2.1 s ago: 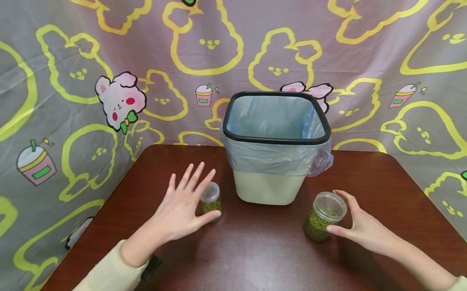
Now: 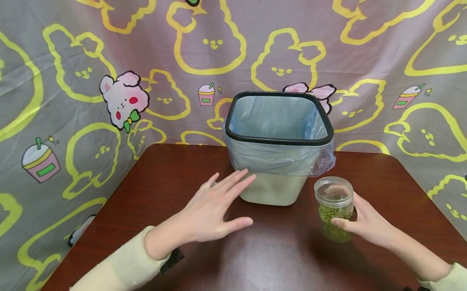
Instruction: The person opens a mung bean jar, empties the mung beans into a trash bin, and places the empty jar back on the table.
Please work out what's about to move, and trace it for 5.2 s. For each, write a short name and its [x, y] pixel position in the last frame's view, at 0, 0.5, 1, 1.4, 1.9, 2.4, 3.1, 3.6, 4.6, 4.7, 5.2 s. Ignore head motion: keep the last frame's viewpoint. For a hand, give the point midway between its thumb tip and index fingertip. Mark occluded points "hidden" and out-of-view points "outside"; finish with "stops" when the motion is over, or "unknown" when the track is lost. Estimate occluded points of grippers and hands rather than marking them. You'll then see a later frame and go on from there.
large clear jar of mung beans: [335, 213] [339, 210] [342, 207] [339, 207] [337, 204] [334, 204] [331, 203] [327, 202] [323, 202] stops
large clear plastic jar lid: [333, 191] [333, 185] [328, 184] [320, 186] [314, 186] [308, 188] [301, 188] [299, 189] [295, 190] stops
left hand: [254, 198] [273, 196] [290, 185] [297, 183] [300, 181] [305, 185] [302, 188] [301, 188] stops
right hand: [329, 206] [330, 202] [329, 200] [325, 204] [322, 201] [316, 201] [311, 201] [307, 202] [305, 202] stops

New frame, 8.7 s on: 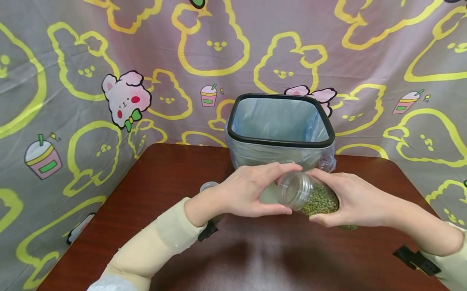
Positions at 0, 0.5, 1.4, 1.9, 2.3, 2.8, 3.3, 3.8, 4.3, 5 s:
large clear plastic jar lid: [294, 190] [294, 189] [295, 189] [292, 191] [294, 190] [294, 190] [293, 191] [291, 187] [277, 185] [257, 207]
left hand: [296, 191] [295, 190] [296, 189] [293, 193] [295, 191] [294, 191] [296, 191] [293, 189] [279, 186] [262, 209]

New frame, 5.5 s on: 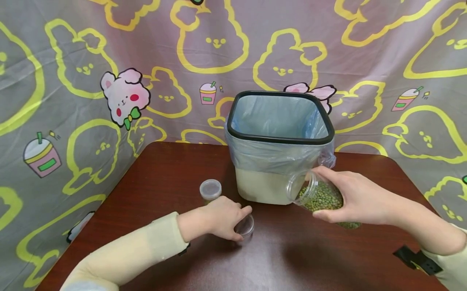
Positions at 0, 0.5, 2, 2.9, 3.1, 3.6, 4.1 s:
large clear jar of mung beans: [323, 197] hidden [330, 192] [334, 188] [333, 187] [342, 171] [356, 122]
large clear plastic jar lid: [243, 226] [242, 235] [238, 235] stops
left hand: [242, 228] [243, 237] [246, 175] [252, 116] [250, 119] [248, 122] unknown

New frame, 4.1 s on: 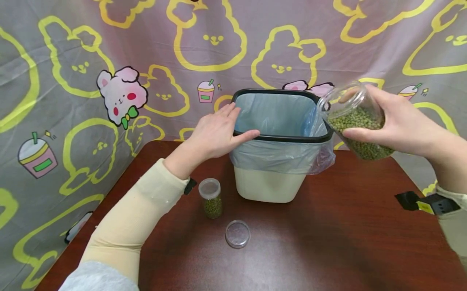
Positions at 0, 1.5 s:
large clear jar of mung beans: [355, 120] [309, 64]
right hand: [342, 117] [296, 61]

